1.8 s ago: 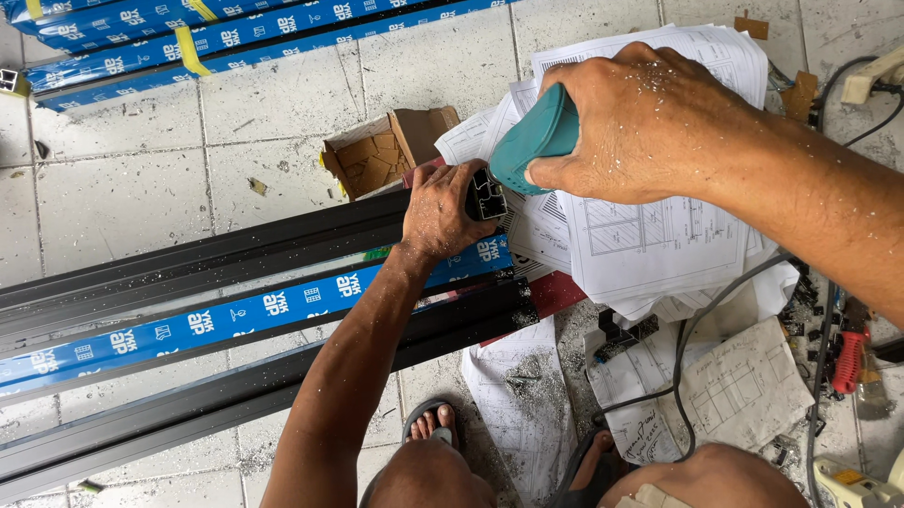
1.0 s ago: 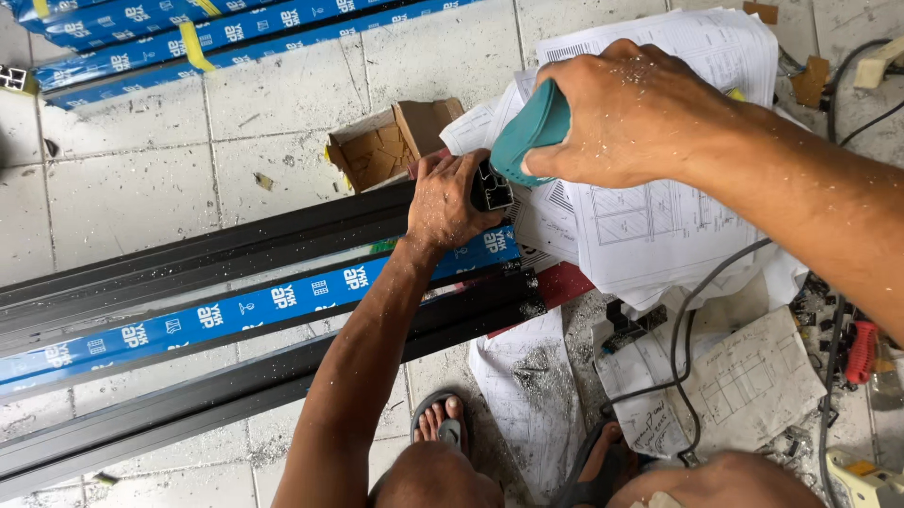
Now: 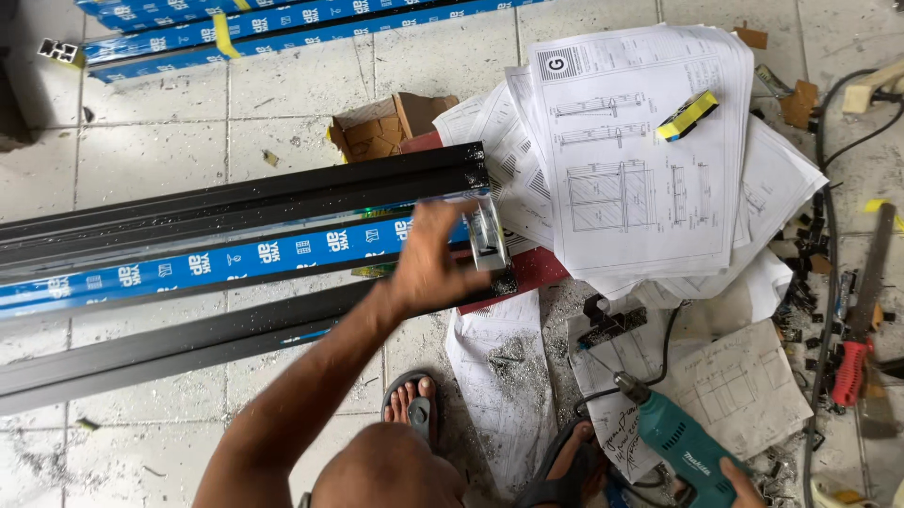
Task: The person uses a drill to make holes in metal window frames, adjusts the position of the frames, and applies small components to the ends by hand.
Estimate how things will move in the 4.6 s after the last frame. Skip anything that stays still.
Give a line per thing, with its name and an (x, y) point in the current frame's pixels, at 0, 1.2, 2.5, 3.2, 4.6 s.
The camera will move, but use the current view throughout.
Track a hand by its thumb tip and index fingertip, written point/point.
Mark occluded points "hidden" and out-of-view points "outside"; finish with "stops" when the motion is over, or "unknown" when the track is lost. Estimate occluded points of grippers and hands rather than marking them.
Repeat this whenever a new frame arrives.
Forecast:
teal electric drill: (686, 449) (681, 432) (681, 444) (635, 419) (628, 412)
small aluminium profile offcut with yellow tape: (486, 234) (493, 390) stops
long black window frame profile with blue film: (247, 260) (248, 261) (332, 244) (307, 255) (244, 270)
left hand: (494, 275)/(480, 206) (389, 263)/(370, 220) (367, 276)/(357, 219) (370, 276)/(360, 220) (299, 246)/(265, 257)
right hand: (722, 448)/(684, 459) (720, 426)/(676, 431) (720, 436)/(682, 424) (652, 404)/(634, 405) (483, 209)/(486, 194)

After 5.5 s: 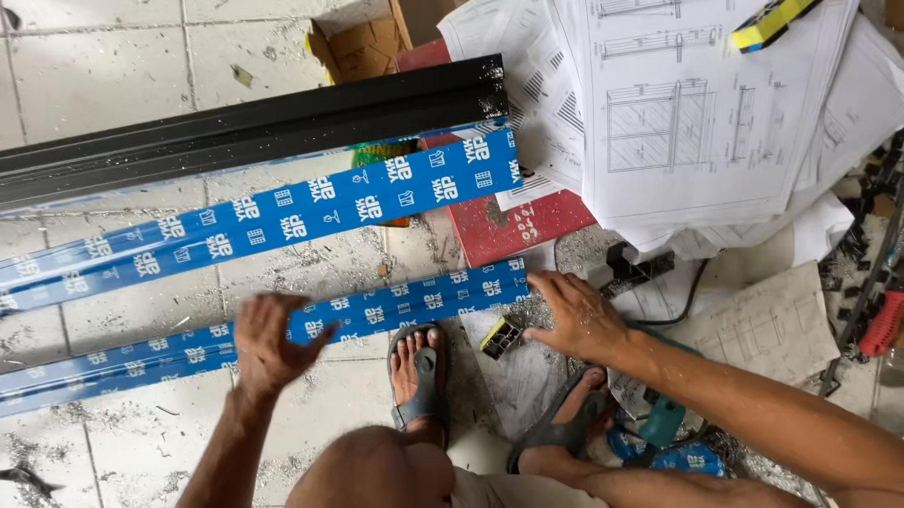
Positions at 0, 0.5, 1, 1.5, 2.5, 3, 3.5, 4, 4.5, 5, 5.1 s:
small aluminium profile offcut with yellow tape: (501, 336) (501, 336) (501, 336) (501, 336) (523, 256) (540, 190) (521, 202) (518, 189) (520, 192) stops
long black window frame profile with blue film: (261, 223) (261, 223) (261, 223) (261, 223) (238, 228) stops
long black window frame profile with blue film: (268, 332) (275, 339) (264, 296) (257, 289) stops
left hand: (339, 329)/(310, 304) (294, 362)/(284, 317) (264, 324)/(252, 268) (281, 313)/(249, 255) (357, 214)/(327, 175) (522, 271)/(508, 170) (521, 235)/(538, 147) (512, 224)/(527, 134) (521, 231)/(531, 141) (524, 237)/(516, 138) (534, 254)/(522, 138)
right hand: (528, 332)/(523, 275) (529, 311)/(511, 259) (521, 277)/(510, 210) (519, 259)/(519, 187) (517, 342)/(498, 346) (551, 199)/(546, 185) (539, 255)/(546, 165) (530, 227)/(534, 146) (533, 228)/(534, 147) (531, 236)/(539, 145) (530, 205)/(538, 144)

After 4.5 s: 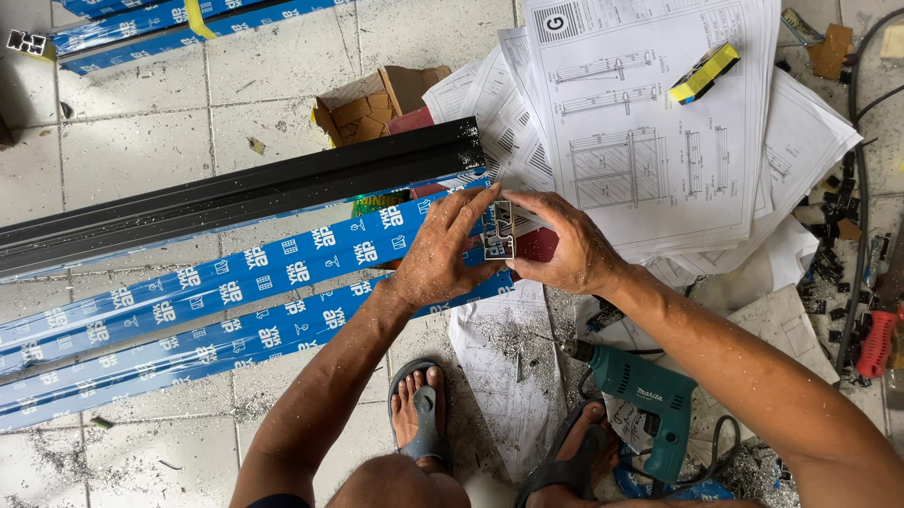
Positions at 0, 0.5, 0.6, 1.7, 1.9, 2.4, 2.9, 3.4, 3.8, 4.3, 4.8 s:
small aluminium profile offcut with yellow tape: (497, 230) (497, 230) (500, 232) (483, 207) (485, 207) (471, 210) (477, 205) stops
left hand: (502, 266)/(501, 185) (503, 270)/(486, 183) (513, 284)/(491, 183) (499, 240)/(468, 180) (505, 237)/(476, 180) (488, 240)/(465, 172) (488, 241)/(474, 161) (492, 239)/(478, 162) stops
right hand: (512, 262)/(506, 191) (507, 267)/(509, 189) (503, 240)/(511, 189) (495, 211)/(497, 205) (491, 220)/(495, 199) (528, 212)/(516, 189) (581, 225)/(579, 205) (567, 228)/(564, 212) (564, 230)/(562, 213) (564, 228)/(559, 213) (562, 219)/(559, 204)

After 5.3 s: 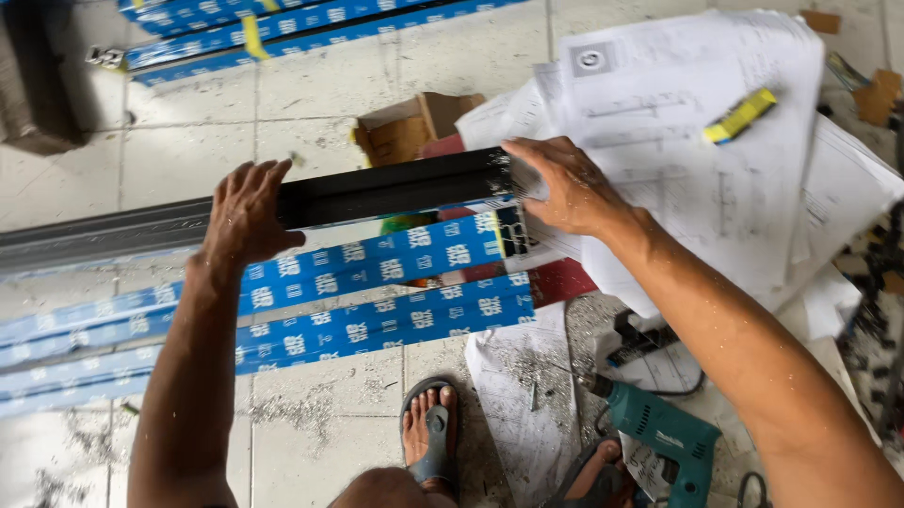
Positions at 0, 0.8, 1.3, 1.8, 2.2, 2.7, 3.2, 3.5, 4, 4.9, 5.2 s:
long black window frame profile with blue film: (261, 209) (225, 226) (269, 219) (283, 219) (293, 215) stops
left hand: (315, 242)/(291, 162) (266, 227)/(272, 204) (297, 207)/(277, 205) (325, 200)/(304, 174) (513, 282)/(492, 211) (537, 267)/(513, 204) (533, 270)/(514, 204) (533, 270)/(516, 205) (521, 274)/(508, 208) (526, 271)/(515, 215) (525, 271)/(513, 215)
right hand: (528, 201)/(503, 144) (558, 136)/(547, 126) (540, 129)/(551, 150) (593, 178)/(600, 176) (717, 394)/(734, 388) (698, 427)/(686, 424) (689, 427)/(673, 428) (690, 428)/(673, 423) (689, 430)/(670, 424) (686, 434)/(669, 425) (682, 435)/(666, 427)

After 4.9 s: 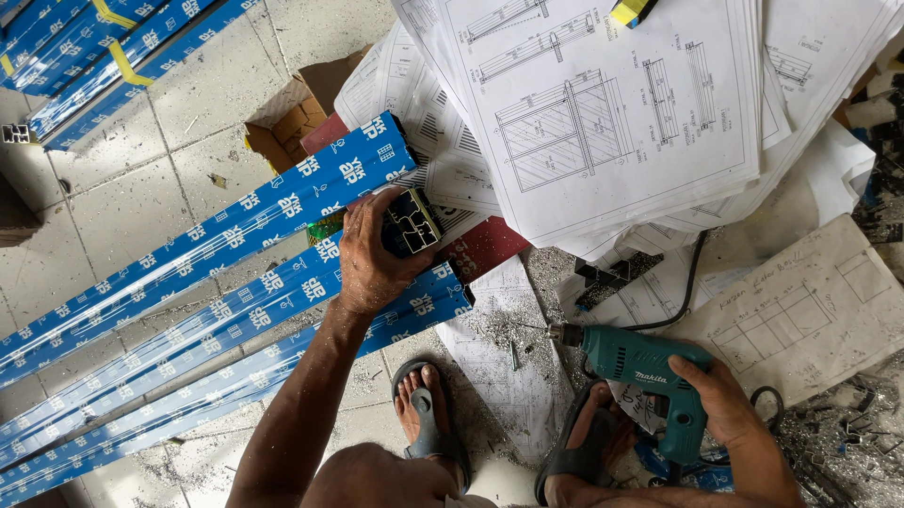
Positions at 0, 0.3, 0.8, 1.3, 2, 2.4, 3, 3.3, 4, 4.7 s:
teal electric drill: (647, 374) (646, 374) (646, 374) (758, 395) (388, 291) (328, 290) (341, 275) (360, 271) stops
right hand: (673, 360)/(661, 350) (672, 361)/(659, 352) (672, 362)/(655, 352) (826, 396)/(768, 338) (420, 340)/(447, 240) (358, 334)/(387, 226) (351, 316)/(380, 229) (359, 311)/(379, 233) (368, 312)/(385, 235) (375, 318)/(380, 246)

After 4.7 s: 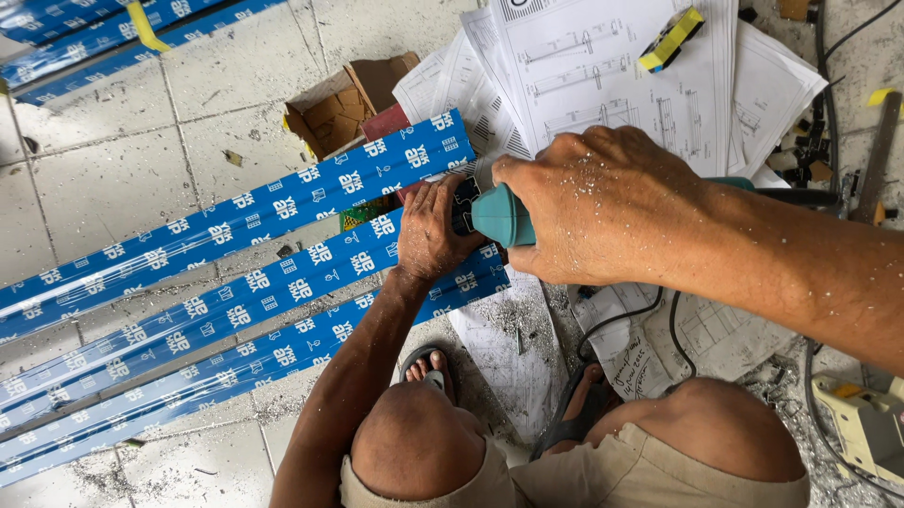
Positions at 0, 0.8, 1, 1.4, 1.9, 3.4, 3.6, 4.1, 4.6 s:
teal electric drill: (508, 216) (603, 193) (691, 203) (758, 274) (740, 263) (475, 185) stops
right hand: (521, 253)/(519, 198) (611, 246)/(607, 187) (694, 257)/(712, 156) (759, 329)/(768, 233) (741, 311)/(747, 225) (479, 219)/(479, 165) (483, 211)/(485, 171) (488, 221)/(485, 163) (488, 219)/(481, 162)

